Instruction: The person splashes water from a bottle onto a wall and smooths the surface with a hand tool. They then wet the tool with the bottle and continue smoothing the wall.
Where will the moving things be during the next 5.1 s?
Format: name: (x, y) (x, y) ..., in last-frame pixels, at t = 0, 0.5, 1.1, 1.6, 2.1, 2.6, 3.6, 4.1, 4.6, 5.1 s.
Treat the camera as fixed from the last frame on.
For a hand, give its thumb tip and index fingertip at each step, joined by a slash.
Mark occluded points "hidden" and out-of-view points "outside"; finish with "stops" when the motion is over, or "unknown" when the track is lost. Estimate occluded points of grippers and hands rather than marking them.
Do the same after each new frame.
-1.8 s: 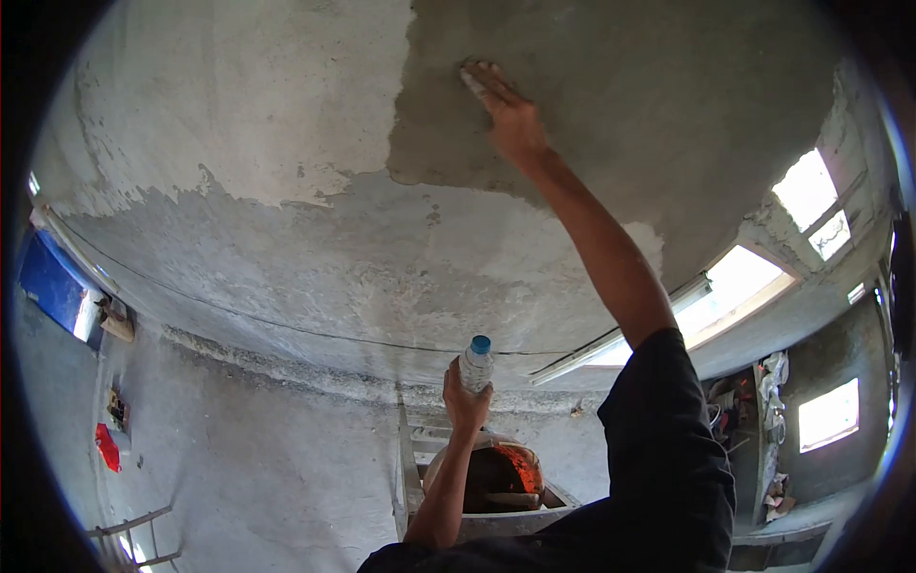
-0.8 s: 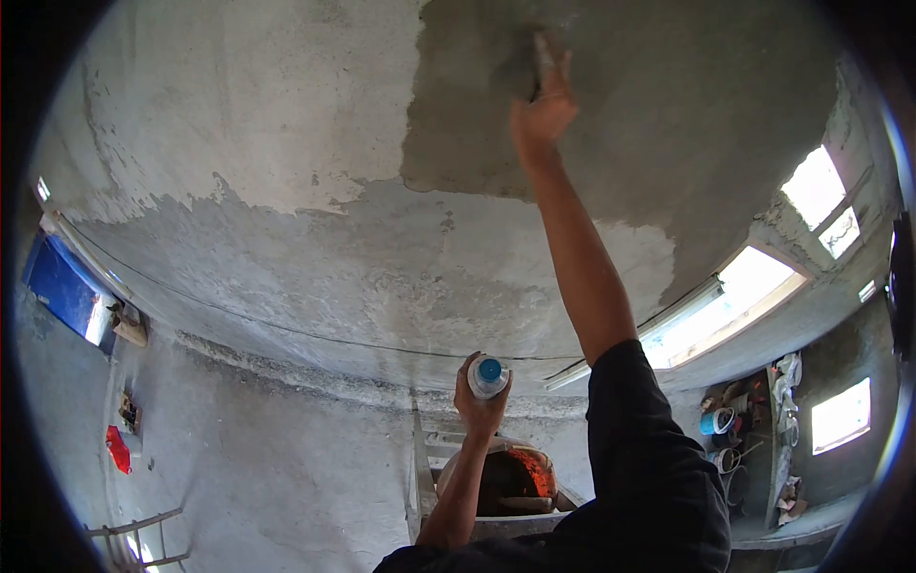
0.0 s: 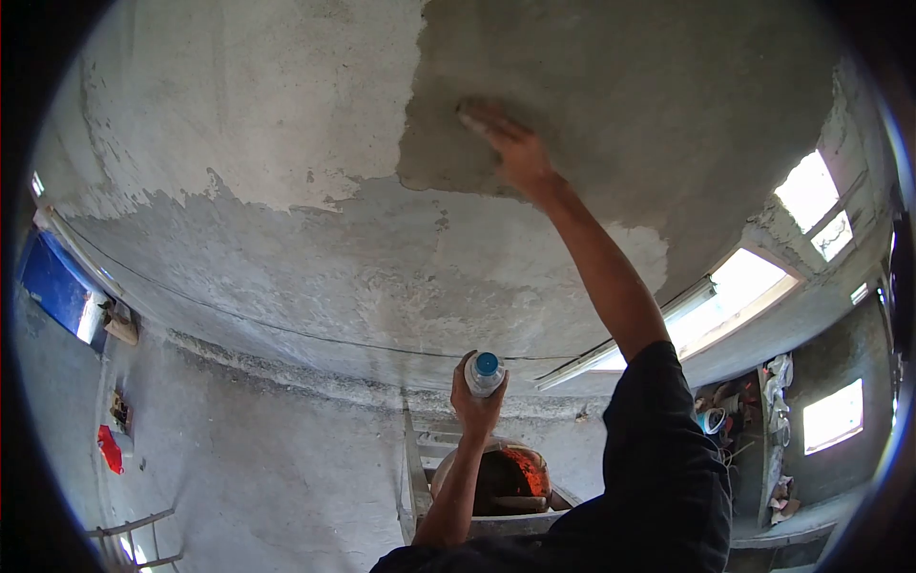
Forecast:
small cement-covered smoothing pad: (481, 120) (474, 97) (531, 48) (547, 60) (561, 86) (541, 84) (530, 99) (539, 75) (548, 85) (542, 113)
right hand: (493, 146)/(464, 111) (491, 132)/(450, 102) (539, 88)/(504, 47) (557, 104)/(524, 69) (543, 108)/(543, 66) (526, 101)/(535, 61) (521, 114)/(529, 80) (553, 106)/(529, 67) (562, 111)/(538, 80) (559, 134)/(530, 106)

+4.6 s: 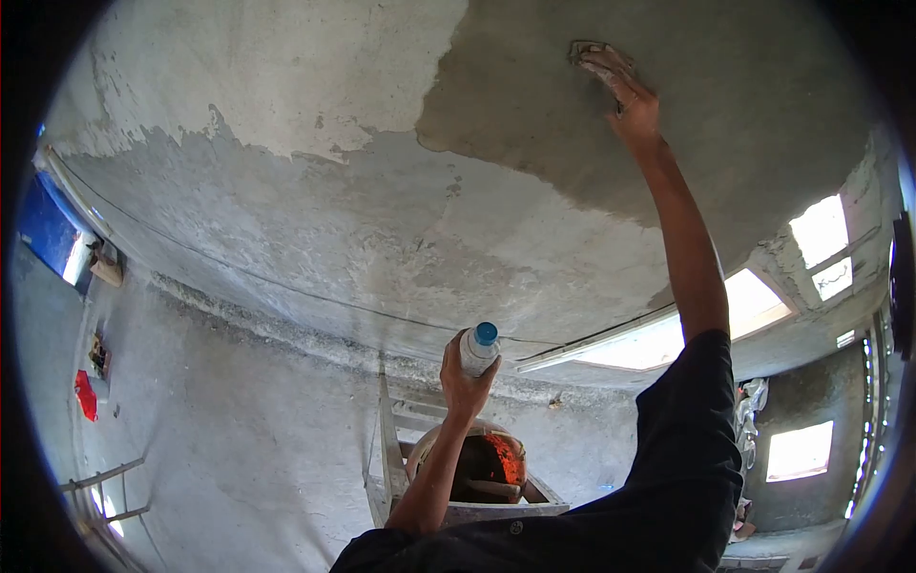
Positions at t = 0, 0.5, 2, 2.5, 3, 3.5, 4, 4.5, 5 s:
small cement-covered smoothing pad: (595, 66) (584, 93) (551, 118) (500, 97) (524, 43) (624, 47) (645, 22) (645, 58) (640, 78)
right hand: (604, 96)/(588, 59) (597, 119)/(573, 84) (563, 137)/(546, 104) (521, 104)/(496, 76) (534, 71)/(520, 34) (616, 67)/(619, 29) (638, 45)/(645, 2) (634, 88)/(634, 46) (633, 108)/(632, 66)

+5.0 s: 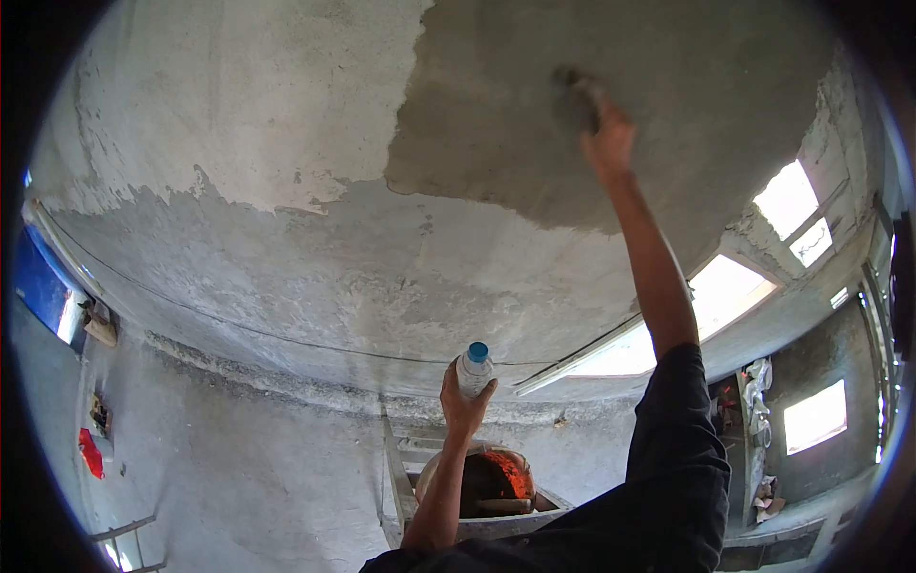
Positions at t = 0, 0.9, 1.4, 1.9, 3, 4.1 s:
clear plastic bottle with blue cap: (474, 370) (468, 369) (496, 392) (550, 447) (588, 463) (633, 446)
small cement-covered smoothing pad: (578, 97) (517, 193) (586, 403) (596, 450) (614, 487) (628, 489)
left hand: (492, 382)/(464, 360) (489, 380)/(459, 360) (514, 399)/(494, 371) (545, 458)/(562, 422) (577, 473)/(611, 447) (635, 452)/(653, 451)
right hand: (577, 126)/(569, 88) (531, 204)/(525, 178) (599, 402)/(588, 394) (598, 439)/(594, 434) (616, 486)/(612, 472) (637, 487)/(633, 481)

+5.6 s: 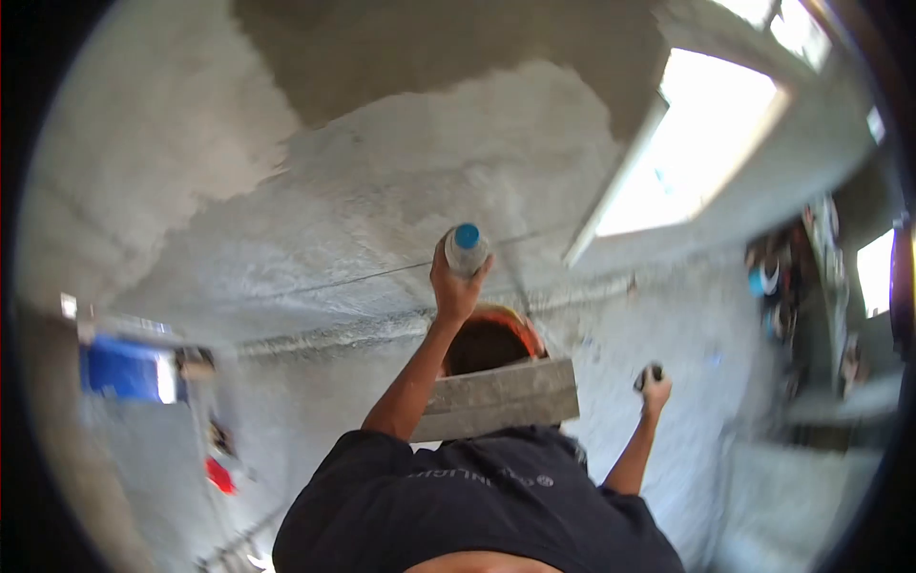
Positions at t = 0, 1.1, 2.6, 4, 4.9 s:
clear plastic bottle with blue cap: (465, 249) (402, 244) (411, 241) (416, 240) (419, 240)
small cement-covered smoothing pad: (648, 377) (364, 47) (371, 34) (348, 20) (351, 45)
left hand: (488, 257)/(459, 235) (418, 245)/(386, 240) (428, 243)/(395, 239) (433, 244)/(402, 237) (437, 244)/(406, 237)
right hand: (647, 361)/(643, 367) (377, 51)/(353, 38) (383, 50)/(355, 33) (343, 33)/(336, 10) (361, 50)/(340, 33)

